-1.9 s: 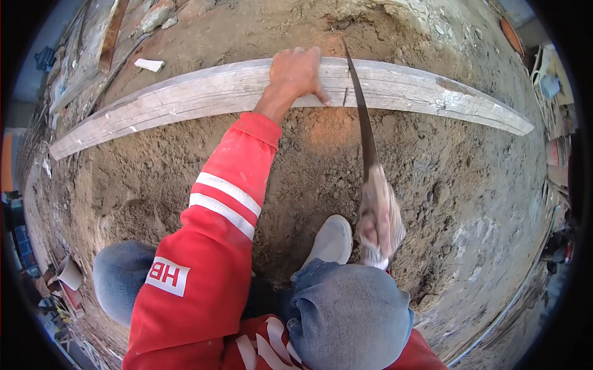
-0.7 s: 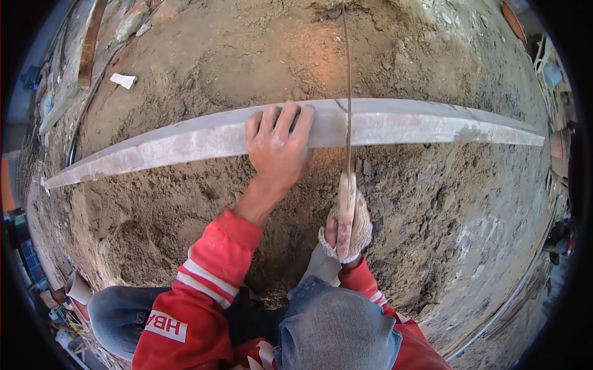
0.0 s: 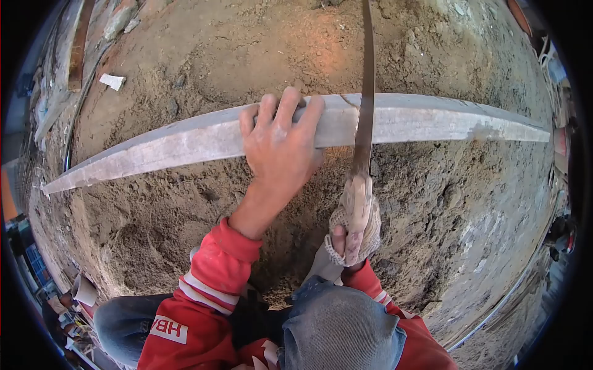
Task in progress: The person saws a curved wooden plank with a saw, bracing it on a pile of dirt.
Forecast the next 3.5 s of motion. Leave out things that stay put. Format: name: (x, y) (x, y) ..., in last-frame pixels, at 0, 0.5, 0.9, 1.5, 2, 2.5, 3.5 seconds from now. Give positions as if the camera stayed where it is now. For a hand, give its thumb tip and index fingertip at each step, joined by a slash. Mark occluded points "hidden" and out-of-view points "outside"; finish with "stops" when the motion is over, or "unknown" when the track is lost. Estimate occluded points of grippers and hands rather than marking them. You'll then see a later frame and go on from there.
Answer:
hand saw with wooden handle: (363, 148) (364, 144) (367, 174) (366, 153) (365, 185) (362, 158) (361, 177)
long grey wooden plank: (301, 122) (299, 111) (303, 111) (305, 113) (294, 112) stops
left hand: (309, 130)/(313, 108) (344, 107)/(310, 93) (347, 103)/(311, 97) (350, 103)/(310, 94) (346, 97)/(308, 94) (347, 100)/(309, 97) (345, 92)/(306, 87)
right hand: (330, 227)/(345, 202) (348, 227)/(373, 201) (353, 254)/(374, 231) (346, 246)/(358, 227) (352, 245)/(369, 214) (353, 252)/(369, 217) (351, 249)/(360, 219)

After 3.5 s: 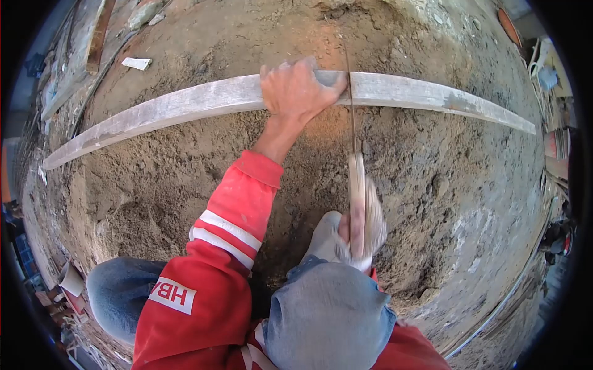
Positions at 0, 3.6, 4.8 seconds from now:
hand saw with wooden handle: (355, 148) (357, 80) (364, 126)
left hand: (341, 74)/(312, 72) (321, 99)/(313, 78) (317, 84)/(316, 74)
right hand: (349, 211)/(355, 189) (342, 153)/(371, 128) (354, 198)/(370, 169)

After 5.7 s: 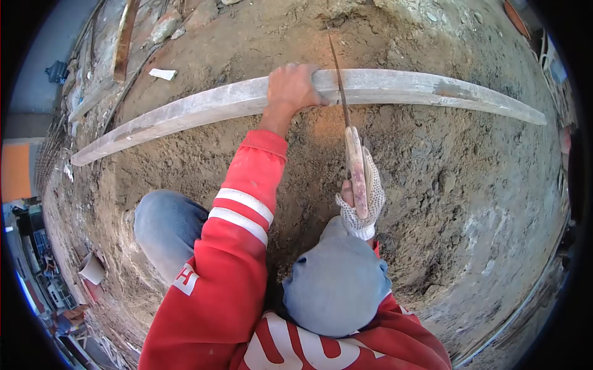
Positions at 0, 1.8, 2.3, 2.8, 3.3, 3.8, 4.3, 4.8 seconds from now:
hand saw with wooden handle: (347, 122) (354, 161) (350, 160) (362, 144) (368, 153) (331, 159) (334, 133) (365, 130)
long grey wooden plank: (301, 90) (294, 91) (292, 93) (290, 95) stops
left hand: (326, 102)/(313, 77) (329, 102)/(316, 76) (328, 104)/(314, 81) (326, 106)/(316, 86) (320, 101)/(318, 88) (323, 98)/(321, 82) (322, 100)/(322, 85) (317, 100)/(319, 88)
right hand: (344, 183)/(356, 158) (354, 200)/(365, 183) (346, 216)/(355, 195) (379, 192)/(385, 169) (384, 219)/(390, 197) (338, 205)/(343, 171) (347, 193)/(354, 161) (371, 179)/(377, 159)

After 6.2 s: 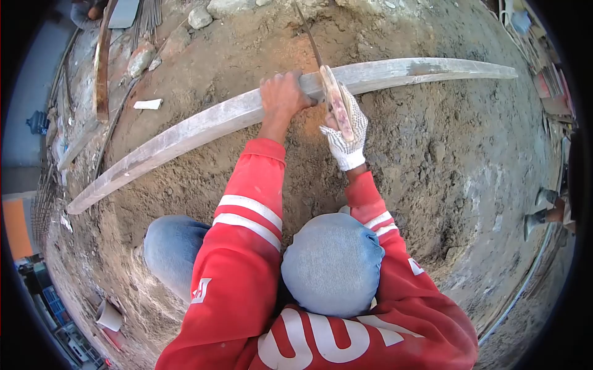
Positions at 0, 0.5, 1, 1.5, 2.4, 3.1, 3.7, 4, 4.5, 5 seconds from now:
hand saw with wooden handle: (323, 68) (330, 101) (342, 135) (346, 150) (320, 77) (342, 115) (355, 159) (320, 64) (322, 70) (325, 91)
left hand: (313, 100)/(298, 82) (316, 102)/(301, 79) (311, 98)/(292, 78) (308, 95)/(291, 76) (307, 98)/(298, 79) (306, 99)/(299, 84) (305, 96)/(296, 76) (307, 99)/(292, 76) (309, 96)/(292, 70) (309, 90)/(294, 68)
right hand: (322, 114)/(331, 83) (341, 154)/(346, 127) (347, 194)/(357, 161) (347, 208)/(358, 177) (341, 117)/(339, 93) (353, 161)/(360, 136) (354, 199)/(363, 170) (326, 105)/(331, 77) (321, 120)/(333, 92) (328, 143)/(336, 115)

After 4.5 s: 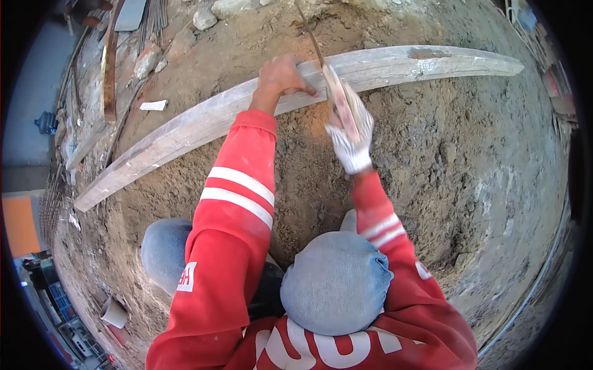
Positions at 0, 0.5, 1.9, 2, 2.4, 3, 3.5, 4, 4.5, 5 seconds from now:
hand saw with wooden handle: (324, 67) (328, 90) (340, 118) (344, 132) (318, 67) (325, 86) (322, 72) (313, 60) (332, 83) (346, 121)
right hand: (324, 120)/(336, 89) (333, 143)/(340, 115) (346, 144)/(345, 116) (345, 147)/(344, 119) (336, 115)/(337, 90) (348, 124)/(342, 96) (345, 118)/(346, 91) (334, 98)/(332, 73) (347, 143)/(350, 113) (354, 170)/(358, 142)

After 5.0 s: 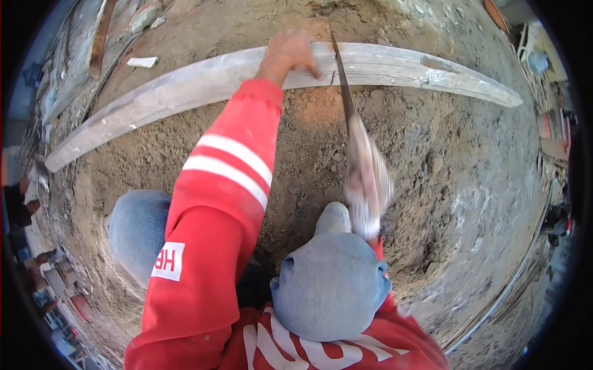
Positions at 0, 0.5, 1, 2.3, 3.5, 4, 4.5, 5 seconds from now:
hand saw with wooden handle: (350, 111) (351, 118) (352, 124) (333, 36) (339, 53) (340, 51) (341, 55) (338, 50)
right hand: (349, 163)/(357, 134) (349, 168)/(360, 144) (351, 171)/(359, 138) (341, 73)/(345, 48) (346, 114)/(354, 94) (337, 119)/(354, 86) (341, 114)/(357, 83) (343, 114)/(349, 79)

